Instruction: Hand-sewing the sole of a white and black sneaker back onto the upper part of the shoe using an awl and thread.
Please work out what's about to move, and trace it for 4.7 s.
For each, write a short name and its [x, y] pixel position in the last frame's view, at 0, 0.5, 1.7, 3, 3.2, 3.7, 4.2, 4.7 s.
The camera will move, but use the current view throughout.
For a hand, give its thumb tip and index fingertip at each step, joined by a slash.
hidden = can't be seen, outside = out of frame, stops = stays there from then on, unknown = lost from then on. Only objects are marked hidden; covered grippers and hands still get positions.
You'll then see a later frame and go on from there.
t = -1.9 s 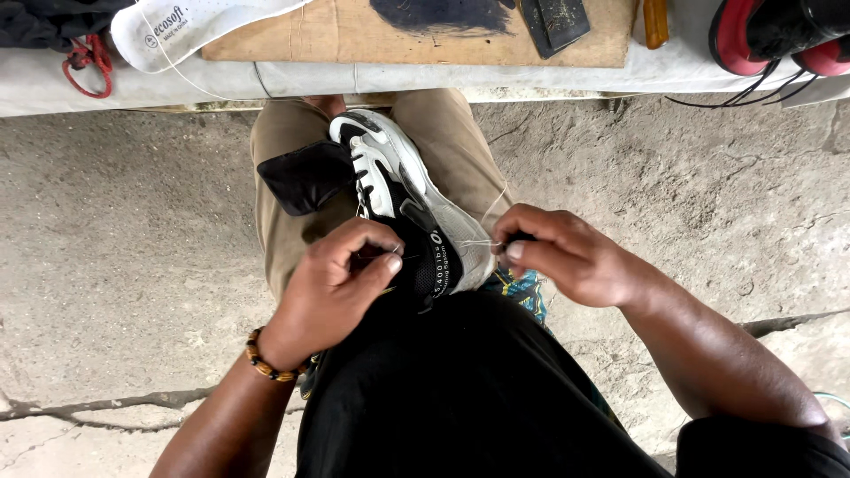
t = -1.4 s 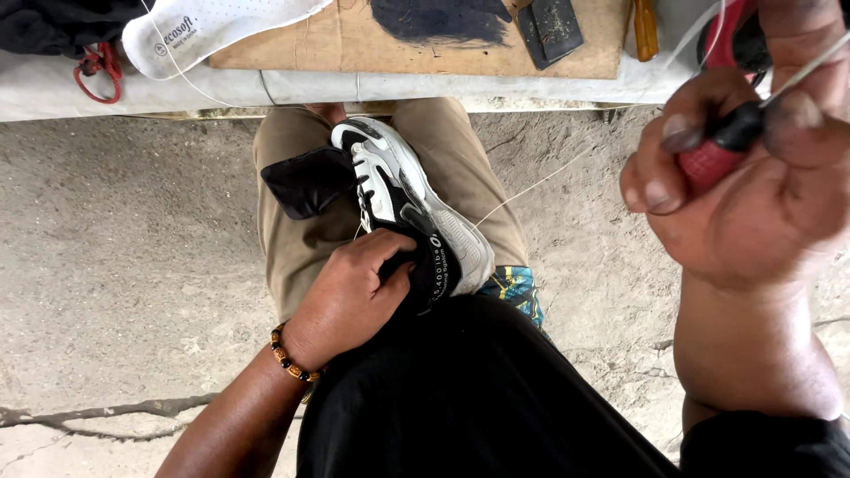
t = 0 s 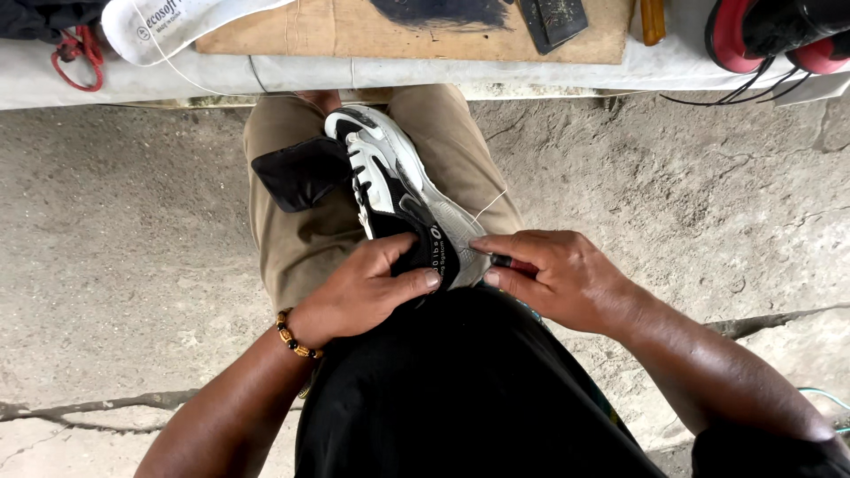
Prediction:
red-handled awl: [505, 262] [501, 265] [483, 244] [480, 275] [511, 256] [490, 237] [504, 242] [502, 250]
white sewing thread: [491, 203] [491, 203] [397, 250] [490, 205] [489, 209] stops
left hand: [432, 273]/[434, 265] [436, 267]/[431, 271] [400, 263]/[390, 213] [417, 250]/[424, 240] [409, 251]/[409, 242] [353, 225]/[359, 232] [387, 250]/[373, 250] [406, 260]/[411, 236]
right hand: [491, 271]/[474, 241] [496, 263]/[473, 245] [485, 252]/[487, 238] [484, 284]/[467, 281] [523, 258]/[500, 258] [496, 240]/[486, 232] [498, 244]/[487, 239] [499, 255]/[490, 244]

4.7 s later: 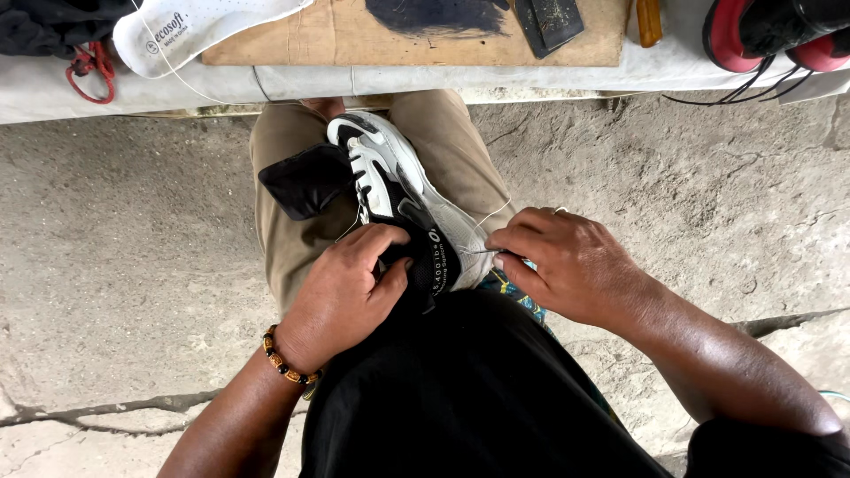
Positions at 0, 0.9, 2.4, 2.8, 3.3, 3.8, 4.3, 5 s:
red-handled awl: [502, 251] [517, 235] [518, 257] [510, 267] [504, 266] hidden hidden [481, 247]
white sewing thread: [491, 215] [514, 165] [507, 197] [491, 201] stops
left hand: [406, 262]/[411, 238] [400, 269]/[362, 290] [424, 266]/[411, 248] [445, 271]/[436, 281] [441, 272]/[433, 276] [444, 270]/[440, 276] [442, 273]/[437, 268] [409, 282]/[416, 284]
right hand: [499, 256]/[490, 245] [492, 238]/[473, 211] [497, 224]/[483, 230] [518, 272]/[493, 249] [501, 269]/[480, 248] [493, 264]/[497, 266] [471, 264]/[473, 249] [490, 253]/[497, 239]

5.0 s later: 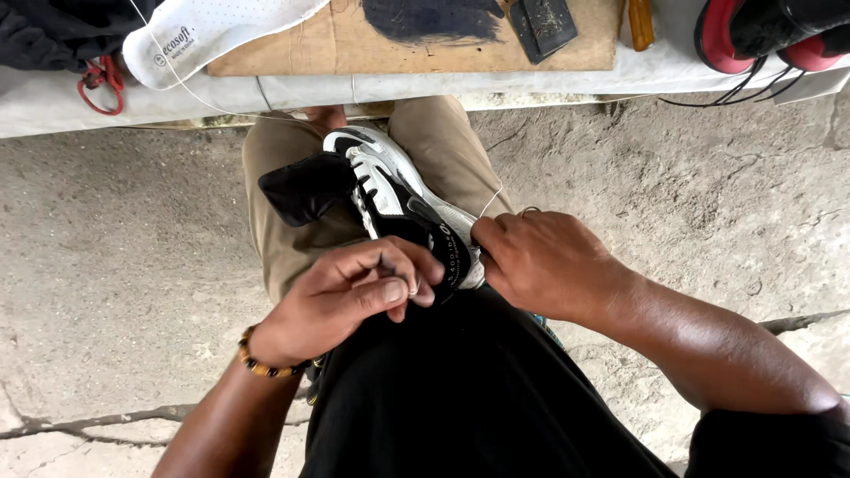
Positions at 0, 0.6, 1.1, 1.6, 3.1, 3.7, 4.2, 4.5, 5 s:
red-handled awl: [477, 251] [501, 249] [538, 262] [532, 238] [724, 192] [504, 251] [511, 249] [508, 247] [529, 256]
white sewing thread: [489, 203] [488, 206] [488, 207] [485, 217] [513, 200] [495, 220] [498, 209] [495, 208] [503, 211]
left hand: [404, 284]/[411, 287] [421, 264]/[433, 256] [421, 258]/[416, 261] [405, 267]/[388, 266] [401, 269]/[379, 278] [418, 267]/[428, 251] [398, 248]/[376, 253] [384, 238]/[358, 252] [458, 266]/[447, 284]
right hand: [486, 257]/[493, 242] [479, 264]/[517, 247] [547, 261]/[524, 268] [543, 246]/[526, 239] [797, 180]/[741, 52] [479, 255]/[480, 262] [494, 233]/[491, 248] [491, 231]/[487, 246] [527, 259]/[507, 236]

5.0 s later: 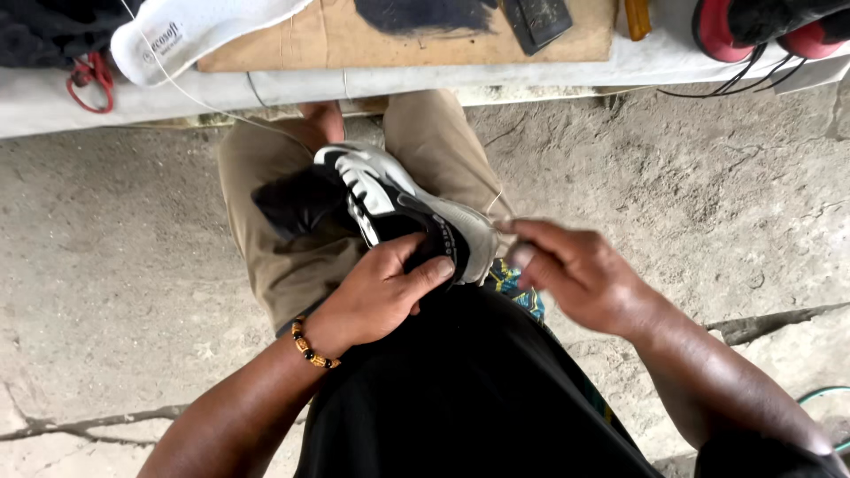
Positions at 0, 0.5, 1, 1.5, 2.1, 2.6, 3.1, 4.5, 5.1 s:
red-handled awl: [521, 250] [500, 262] hidden hidden [489, 249] [495, 242] [498, 242] [483, 240] [527, 229]
white sewing thread: [495, 203] [495, 203] [495, 203] [495, 203] [493, 206] [393, 255] [321, 210] [495, 198] [492, 208]
left hand: [449, 261]/[439, 279] [445, 269]/[440, 270] [445, 273]/[443, 273] [441, 275]/[437, 277] [415, 254]/[385, 222] [351, 244]/[340, 223] [402, 261]/[395, 259] [426, 250]/[446, 237] [429, 248]/[423, 246]
right hand: [519, 253]/[499, 229] [501, 265]/[485, 246] [507, 263]/[490, 255] [488, 264]/[497, 260] [489, 259]/[498, 245] [494, 250]/[498, 239] [491, 253]/[489, 235] [485, 250]/[496, 240] [483, 248]/[523, 219]

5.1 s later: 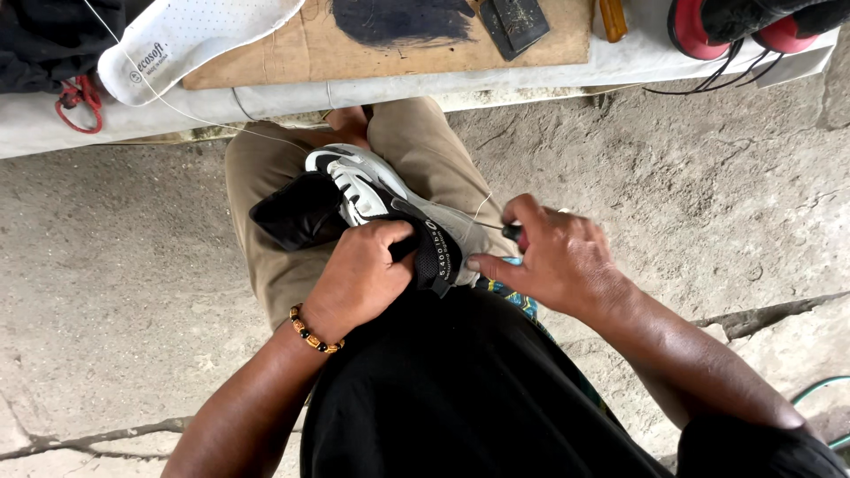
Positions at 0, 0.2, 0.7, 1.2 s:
red-handled awl: [513, 232] [513, 235] [493, 234] [494, 236]
left hand: [418, 254]/[412, 252] [417, 253]/[403, 255] [345, 237]/[330, 247] [372, 250]/[359, 258]
right hand: [470, 252]/[509, 223] [513, 240]/[495, 242] [486, 235]/[478, 221] [486, 240]/[473, 227]

